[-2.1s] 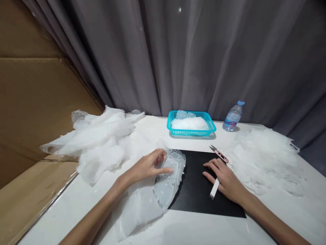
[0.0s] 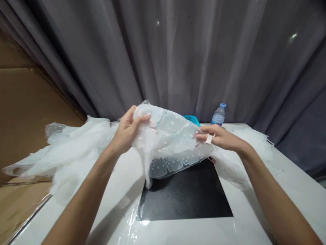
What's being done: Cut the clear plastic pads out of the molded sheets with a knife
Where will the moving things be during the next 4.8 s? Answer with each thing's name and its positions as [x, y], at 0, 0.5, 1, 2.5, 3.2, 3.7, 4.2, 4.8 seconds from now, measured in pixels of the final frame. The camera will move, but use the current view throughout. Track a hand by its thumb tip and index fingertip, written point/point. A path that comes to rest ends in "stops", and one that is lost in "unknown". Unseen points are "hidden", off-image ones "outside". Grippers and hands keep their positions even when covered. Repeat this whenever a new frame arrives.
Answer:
translucent molded sheet of pads: [171, 143] [169, 191] [169, 198] [174, 195] [176, 197] [179, 195] [179, 195] [175, 199]
white craft knife: [209, 139] [198, 145] [199, 151] [202, 154] [206, 160] [225, 159] [222, 163] [203, 162]
left hand: [151, 116]/[145, 117] [153, 150]/[151, 150] [145, 158]/[139, 155] [203, 203]/[203, 169] [202, 189]/[202, 172] [201, 174]/[198, 157] [201, 171]/[198, 159] [171, 158]/[167, 155]
right hand: [196, 137]/[196, 143] [192, 147]/[194, 148] [203, 153]/[201, 150] [203, 159]/[204, 153] [201, 152]/[200, 156] [208, 157]/[211, 165] [207, 162]/[207, 165] [211, 165]/[212, 166]

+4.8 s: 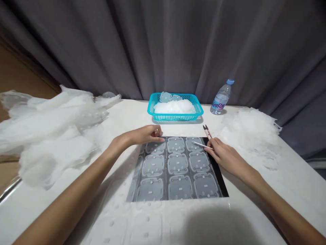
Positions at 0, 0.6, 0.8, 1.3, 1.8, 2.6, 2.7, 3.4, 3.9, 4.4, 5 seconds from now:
white craft knife: [203, 146] [206, 155] stops
pink thread snips: [207, 133] [207, 130] [206, 129] [201, 128] [171, 142] [168, 142] [168, 143] [170, 143] [167, 138] [167, 138] [172, 136]
left hand: [164, 140]/[160, 137] [163, 139]/[158, 140] [161, 138]/[156, 139] [163, 140]/[160, 137] [164, 139]/[160, 138] [163, 139]/[159, 139] [162, 139]/[159, 139] [162, 139]/[159, 139] [165, 139]/[161, 140] [163, 139]/[159, 140] [165, 141]/[156, 144]
right hand: [207, 148]/[209, 149] [211, 133]/[211, 136] [211, 130]/[212, 132] [207, 134]/[203, 127] [175, 150]/[175, 140] [170, 150]/[171, 142] [170, 150]/[172, 142] [171, 149]/[172, 143] [168, 145]/[170, 140] [169, 147]/[169, 136] [173, 142]/[174, 133]

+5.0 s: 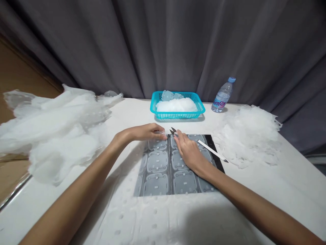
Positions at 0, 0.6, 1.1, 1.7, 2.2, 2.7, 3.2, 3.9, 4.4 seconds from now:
pink thread snips: [175, 133] [174, 140] [177, 142] [179, 140] [177, 141] [181, 139] [178, 141] [179, 139] [177, 141]
right hand: [176, 140]/[177, 131] [177, 148]/[174, 145] [176, 146]/[177, 149] [177, 144]/[179, 148] [176, 145]/[180, 149] [180, 143]/[181, 148] [177, 145]/[179, 150] [178, 143]/[177, 147] [175, 147]/[178, 150]

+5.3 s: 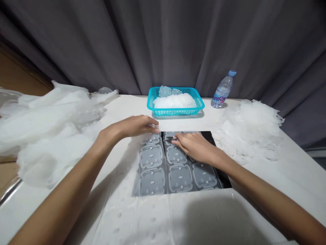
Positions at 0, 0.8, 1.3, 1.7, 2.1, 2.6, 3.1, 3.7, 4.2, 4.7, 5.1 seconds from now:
pink thread snips: [175, 139] [180, 128] [180, 143] [178, 145] [175, 148] [180, 145] [176, 151] [179, 150] [177, 154] [182, 151] [179, 156]
left hand: [159, 131]/[152, 135] [163, 126]/[158, 122] [165, 137]/[149, 134] [166, 137]/[148, 134] [167, 142]/[152, 139] [164, 143]/[159, 138] [165, 146]/[158, 140] [162, 145]/[156, 138] [163, 145]/[158, 138] [161, 143]/[151, 138] [162, 143]/[154, 137]
right hand: [173, 142]/[176, 142] [179, 130]/[180, 128] [177, 149]/[184, 150] [176, 150]/[180, 150] [176, 152]/[179, 152] [179, 151]/[186, 150] [176, 154]/[183, 154] [179, 155]/[186, 155] [178, 158]/[183, 158] [182, 158]/[191, 159] [178, 162]/[188, 161]

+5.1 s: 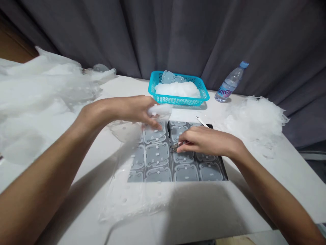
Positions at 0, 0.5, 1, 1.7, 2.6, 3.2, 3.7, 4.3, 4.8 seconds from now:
translucent molded sheet of pads: [168, 161] [167, 160] [168, 160] [167, 160] [167, 160] [166, 157] [166, 154] [169, 145] [170, 146]
pink thread snips: [178, 146] [175, 149] [179, 145] [175, 152] [178, 147] [181, 145] [195, 136] [198, 129] [187, 192]
left hand: [162, 130]/[153, 123] [159, 128]/[151, 121] [158, 126]/[149, 118] [158, 125]/[150, 118] [161, 119]/[147, 117] [157, 119]/[151, 101] [166, 176]/[170, 138] [174, 183]/[172, 165] [165, 179]/[162, 177]
right hand: [177, 152]/[187, 151] [177, 152]/[183, 152] [177, 152]/[187, 152] [178, 156]/[187, 157] [177, 155]/[188, 154] [181, 148]/[190, 149] [191, 140]/[198, 140] [197, 134]/[198, 129] [191, 197]/[187, 210]

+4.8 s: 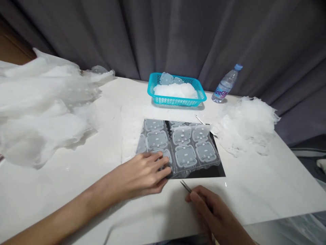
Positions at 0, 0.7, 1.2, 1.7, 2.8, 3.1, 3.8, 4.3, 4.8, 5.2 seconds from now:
pink thread snips: [187, 188] [179, 195] [179, 188] [178, 188] [172, 185] [173, 177] [169, 182] [168, 184] [168, 176] [168, 184]
left hand: [166, 176]/[164, 174] [160, 180]/[157, 184] [160, 178]/[157, 182] [162, 180]/[159, 183] [158, 182]/[157, 184] [153, 173]/[152, 181] [152, 177]/[155, 185] stops
right hand: [192, 192]/[188, 205] [184, 189]/[175, 199] [181, 175]/[171, 184] [180, 176]/[171, 186] [174, 174]/[169, 187] [175, 178]/[167, 190] [174, 170]/[166, 184] [174, 172]/[164, 187] [172, 167]/[167, 183] [173, 174]/[159, 185]

